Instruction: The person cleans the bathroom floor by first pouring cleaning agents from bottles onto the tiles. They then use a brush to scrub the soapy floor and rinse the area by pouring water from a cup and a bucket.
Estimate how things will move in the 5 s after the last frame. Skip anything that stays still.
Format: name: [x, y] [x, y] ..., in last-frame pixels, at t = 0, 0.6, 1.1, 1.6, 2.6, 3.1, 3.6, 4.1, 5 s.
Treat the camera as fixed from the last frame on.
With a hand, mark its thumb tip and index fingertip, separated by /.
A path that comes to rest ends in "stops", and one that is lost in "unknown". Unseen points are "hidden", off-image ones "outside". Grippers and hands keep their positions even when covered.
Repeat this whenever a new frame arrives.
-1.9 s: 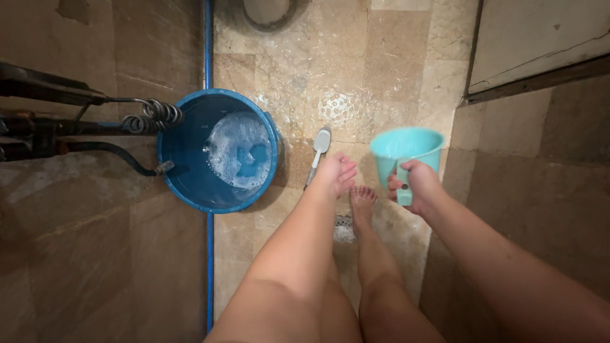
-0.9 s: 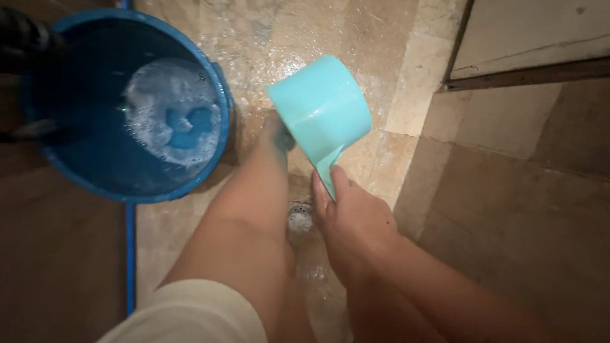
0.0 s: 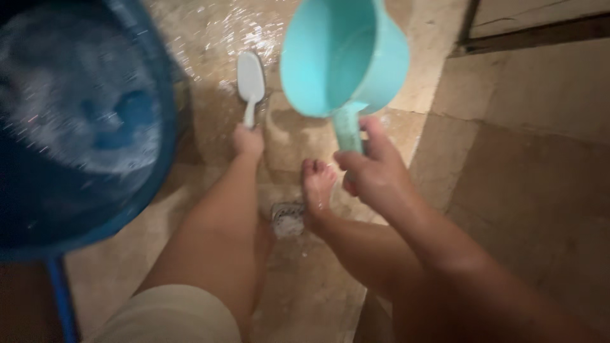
turquoise plastic water dipper: [344, 59] [34, 82] [110, 104] outside hidden hidden hidden outside outside
white scrub brush with dark handle: [251, 103] [212, 162] [157, 225] [149, 333] outside outside outside outside outside
left hand: [258, 127]/[248, 126] [242, 152]/[240, 164] [217, 183]/[226, 194] [210, 244]/[220, 254] outside outside outside outside outside
right hand: [338, 153]/[346, 127] [169, 132]/[145, 93] [158, 126]/[163, 117] [63, 258]/[67, 226] unknown

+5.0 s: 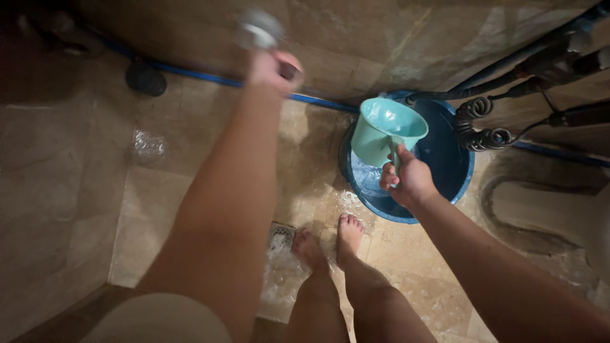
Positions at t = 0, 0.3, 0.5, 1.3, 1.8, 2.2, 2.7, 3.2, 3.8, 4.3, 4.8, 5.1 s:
turquoise plastic water dipper: [387, 131] [383, 142] [380, 164] [371, 152] stops
white scrub brush with dark handle: [266, 46] [235, 13] [218, 5] [284, 60] [303, 74] [297, 69] [328, 77] [356, 84] [329, 67] [349, 73] [339, 81] [272, 52]
left hand: [271, 39]/[274, 51] outside/[221, 4] outside/[220, 14] [280, 70]/[298, 74] [298, 84]/[309, 94] [261, 121]/[278, 129] [257, 109]/[277, 114] [262, 109]/[281, 113] [259, 110]/[280, 115] [255, 109]/[277, 113] [241, 110]/[263, 114] [236, 99]/[259, 103]
right hand: [403, 146]/[392, 156] [399, 147]/[387, 155] [394, 159]/[386, 163] [346, 104]/[337, 119] [306, 90]/[312, 100] [297, 80]/[307, 83] [323, 88]/[331, 92] [348, 94]/[351, 97] [334, 81]/[340, 84] [349, 85]/[353, 92] [337, 94]/[344, 95] [282, 65]/[295, 70]

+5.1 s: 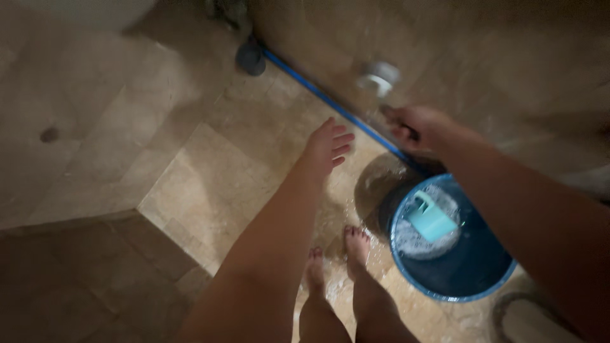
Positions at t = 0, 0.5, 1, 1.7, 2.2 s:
white scrub brush with dark handle: [384, 96] [392, 115] [406, 143] [383, 117] [425, 120]
left hand: [333, 119]/[347, 129] [331, 98]/[347, 109] [329, 85]/[343, 97] [322, 89]/[338, 97] [331, 112]/[350, 116]
right hand: [386, 110]/[396, 120] [387, 121]/[397, 132] [397, 140]/[398, 145] [379, 127]/[382, 130] [441, 140]/[438, 150]

